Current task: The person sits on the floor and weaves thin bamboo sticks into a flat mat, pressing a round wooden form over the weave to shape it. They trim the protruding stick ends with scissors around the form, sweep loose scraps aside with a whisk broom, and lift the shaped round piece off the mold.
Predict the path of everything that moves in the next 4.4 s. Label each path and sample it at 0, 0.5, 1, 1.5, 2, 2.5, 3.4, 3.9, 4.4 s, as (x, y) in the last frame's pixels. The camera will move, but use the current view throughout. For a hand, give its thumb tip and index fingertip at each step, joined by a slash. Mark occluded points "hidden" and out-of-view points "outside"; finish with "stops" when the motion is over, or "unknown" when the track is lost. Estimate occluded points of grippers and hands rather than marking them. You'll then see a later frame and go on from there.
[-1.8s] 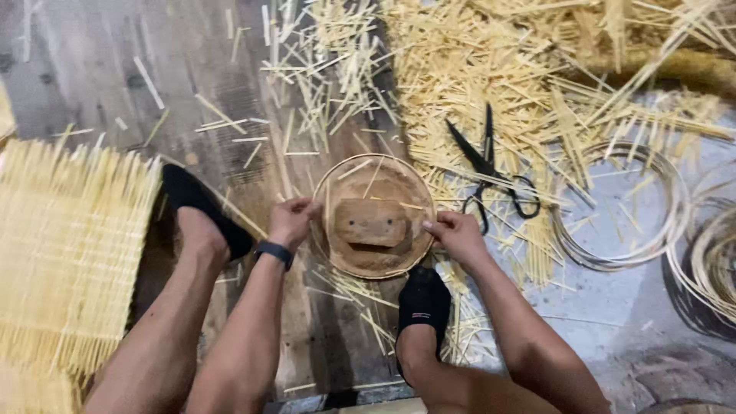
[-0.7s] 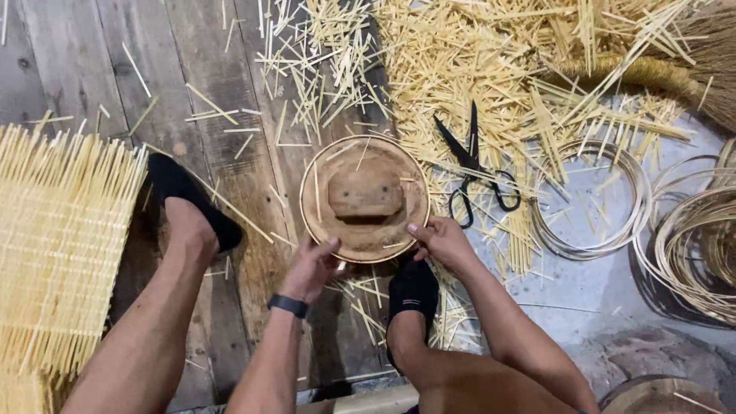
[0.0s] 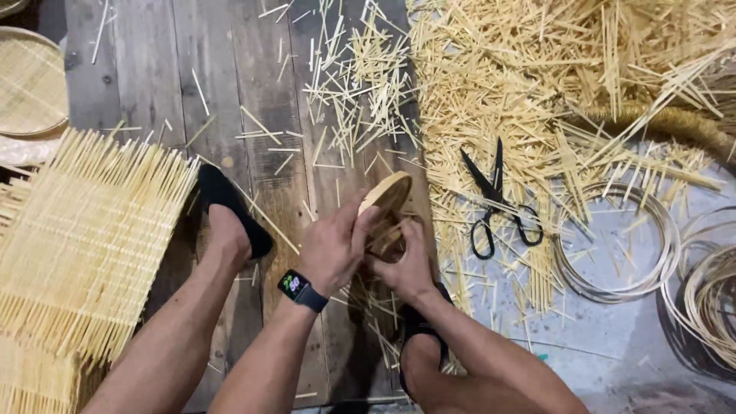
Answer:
round wooden mold with block handle: (389, 214) (472, 227) (492, 242) (425, 243) (359, 232) (358, 220) stops
round woven bamboo tray: (381, 205) (303, 206) (340, 230) outside stops
woven bamboo mat: (90, 241) (90, 241) (90, 241) (90, 241) (86, 250) (60, 215) (60, 241) (82, 242) (76, 238)
left hand: (372, 210)/(365, 187) (230, 204)/(240, 210) (329, 272)/(332, 268) (391, 229)/(396, 235) (208, 224)/(149, 205) (94, 222)/(91, 211) (135, 268)/(64, 241) (136, 286)/(102, 286) (149, 275)/(99, 271)
right hand: (364, 259)/(391, 209) (525, 274)/(502, 231) (544, 274)/(522, 231) (479, 246)/(446, 229) (418, 254)/(412, 242) (455, 253)/(447, 252) (468, 246)/(458, 247) (464, 247)/(456, 249) (459, 248)/(451, 249)

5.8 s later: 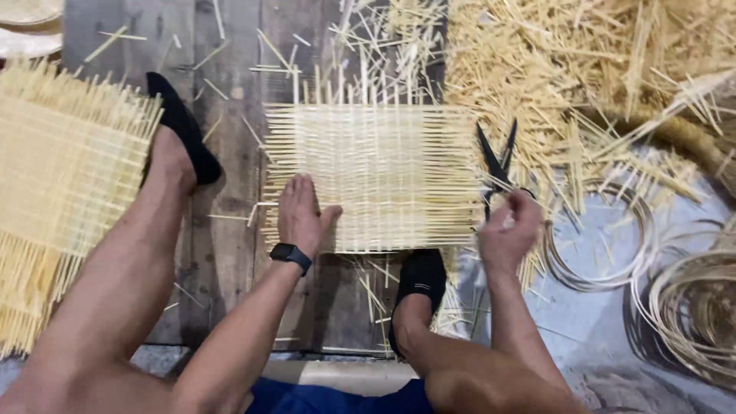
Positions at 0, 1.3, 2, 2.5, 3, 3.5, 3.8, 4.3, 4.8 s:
thin bamboo hoop: (596, 236) (596, 236) (615, 248) (672, 219) (376, 301) (364, 274) (374, 182) (361, 188) (342, 178)
left hand: (339, 209)/(305, 178) (361, 248)/(361, 246) (376, 267)/(377, 268) (492, 214)/(502, 218) (355, 162)/(372, 210) (328, 140)/(343, 190) (290, 145)/(312, 154) (310, 137)/(308, 153) (273, 146)/(287, 157)
right hand: (501, 205)/(512, 194) (404, 212)/(429, 195) (580, 270)/(583, 268) (557, 276)/(559, 271) (370, 217)/(371, 201) (360, 188)/(363, 169) (524, 82)/(477, 110) (485, 107)/(449, 127) (471, 156)/(441, 170)

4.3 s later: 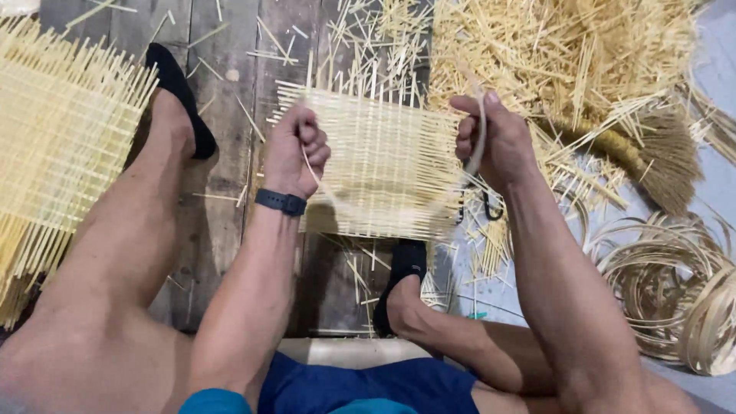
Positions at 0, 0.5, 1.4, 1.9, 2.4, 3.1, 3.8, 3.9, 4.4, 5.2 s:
woven bamboo mat: (370, 161) (370, 161) (370, 161) (370, 161) (370, 161) (371, 154) (372, 163) (371, 170) (368, 169) (356, 182)
thin bamboo hoop: (391, 144) (366, 139) (365, 173) (365, 176) (365, 176) (374, 153) (377, 152) (375, 159) (373, 159) (363, 177)
left hand: (318, 109)/(315, 125) (275, 117)/(288, 130) (298, 168)/(294, 160) (306, 174)/(301, 168) (303, 178)/(298, 172) (374, 117)/(374, 119) (378, 118)/(376, 116) (380, 119)/(369, 126) (374, 118)/(359, 132) (340, 124)/(328, 141)
right hand: (482, 95)/(447, 112) (461, 141)/(433, 154) (419, 164)/(423, 160) (422, 166)/(427, 163) (422, 173)/(424, 172) (331, 231)/(336, 194) (385, 135)/(386, 121) (389, 125)/(387, 121) (406, 125)/(403, 143) (412, 140)/(404, 158)

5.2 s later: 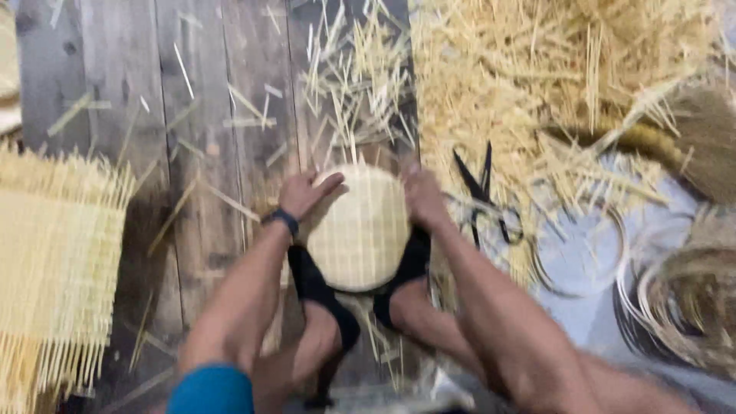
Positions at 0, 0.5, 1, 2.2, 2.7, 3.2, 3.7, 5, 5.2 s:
round wooden mold with block handle: hidden (380, 192) (374, 213) (385, 218) (383, 213) (371, 215) (373, 215) (378, 213) (382, 218)
woven bamboo mat: (358, 225) (373, 199) (374, 211) (385, 215) (383, 210) (372, 213) (375, 213) (378, 210) (382, 213)
thin bamboo hoop: (358, 228) (373, 196) (374, 215) (385, 219) (383, 214) (371, 216) (373, 215) (378, 214) (382, 218)
large black scissors: (482, 200) (482, 200) (488, 203) (464, 223) (461, 192) (454, 197) (450, 194) (441, 188) (431, 184)
left hand: (331, 169)/(324, 185) (362, 229)/(359, 236) (380, 255)/(399, 177) (420, 230)/(372, 176) (417, 237)/(377, 174) (405, 216)/(346, 176) (393, 218)/(354, 178) (412, 240)/(394, 191) (406, 238)/(395, 198)
right hand: (411, 166)/(407, 184) (511, 244)/(516, 240) (476, 240)/(499, 218) (472, 241)/(487, 241) (474, 210)/(486, 206) (471, 216)/(484, 201) (465, 204)/(481, 199) (470, 184)/(470, 188) (460, 180)/(460, 184)

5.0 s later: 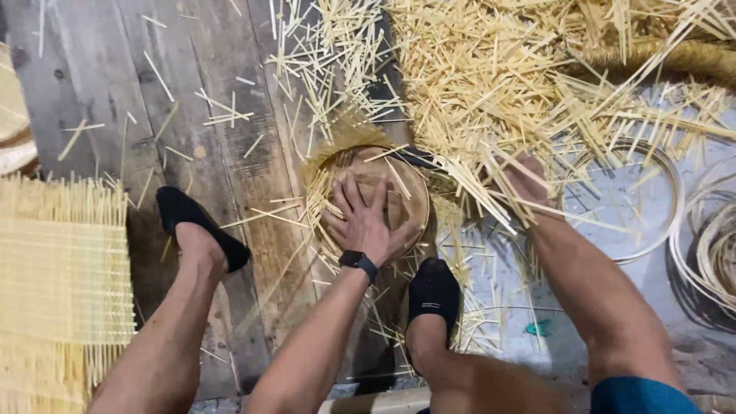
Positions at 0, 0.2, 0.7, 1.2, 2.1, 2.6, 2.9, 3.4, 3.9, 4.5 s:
round wooden mold with block handle: (374, 205) (380, 209) (376, 215) (374, 215) (377, 214) (377, 215) (379, 218) (376, 214) (367, 220) (371, 222)
woven bamboo mat: (370, 202) (376, 205) (375, 213) (374, 214) (377, 214) (377, 215) (379, 218) (376, 214) (367, 220) (371, 222)
thin bamboo hoop: (374, 206) (380, 209) (376, 215) (374, 215) (377, 214) (377, 215) (379, 218) (376, 214) (367, 220) (371, 222)
large black scissors: (443, 168) (431, 165) (428, 167) (436, 164) (434, 169) (428, 161) (448, 172) (448, 167) (434, 159) (488, 128)
left hand: (414, 228)/(388, 179) (409, 227)/(391, 186) (402, 246)/(404, 208) (388, 251)/(404, 218) (399, 230)/(362, 185) (397, 236)/(370, 183) (390, 244)/(383, 187) (377, 247)/(392, 196) (405, 248)/(380, 198) (388, 266)/(394, 218)
right hand: (480, 157)/(481, 162) (469, 155)/(469, 159) (466, 162)/(472, 164) (470, 164)/(481, 166) (469, 190)/(484, 180) (476, 181)/(484, 178) (474, 174)/(485, 184) (485, 174)/(483, 172) (474, 171)/(481, 168) (497, 164)/(517, 173)

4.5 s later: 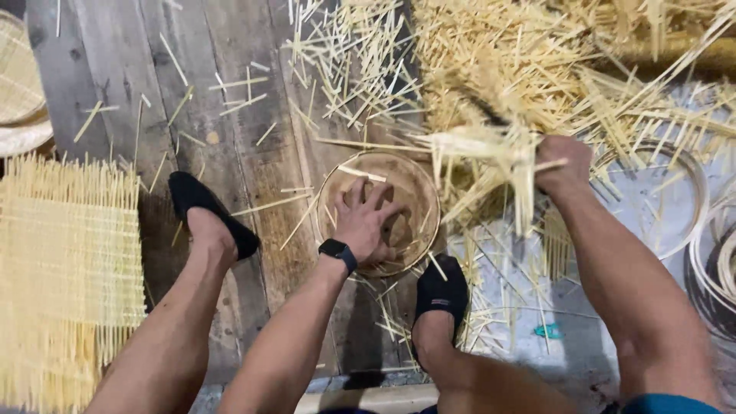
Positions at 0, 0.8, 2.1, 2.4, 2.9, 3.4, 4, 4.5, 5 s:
round wooden mold with block handle: (377, 213) (371, 220) (393, 231) (388, 227) (389, 226) (393, 206) (380, 195) (413, 206) (403, 212)
woven bamboo mat: (377, 213) (371, 220) (393, 232) (388, 228) (390, 227) (393, 208) (380, 195) (403, 196) (396, 201)
thin bamboo hoop: (377, 213) (371, 220) (393, 232) (388, 228) (390, 227) (393, 208) (380, 195) (406, 198) (397, 203)
large black scissors: (500, 121) (548, 115) (513, 179) stops
heap of bamboo scraps: (500, 86) (494, 68) (564, 37) stops
left hand: (393, 258)/(400, 210) (389, 267)/(399, 214) (405, 168)/(392, 167) (337, 208)/(333, 207) (330, 204)/(332, 204) (368, 250)/(372, 245) (352, 244)/(344, 252) (365, 217)/(364, 194) (365, 184)/(374, 171)
right hand: (508, 158)/(528, 168) (563, 127)/(590, 129) (441, 205)/(445, 206) (448, 230)/(445, 232) (459, 229)/(449, 235) (446, 233)/(437, 235) (430, 227)/(471, 185) (411, 220)/(443, 191) (391, 245)/(430, 193)

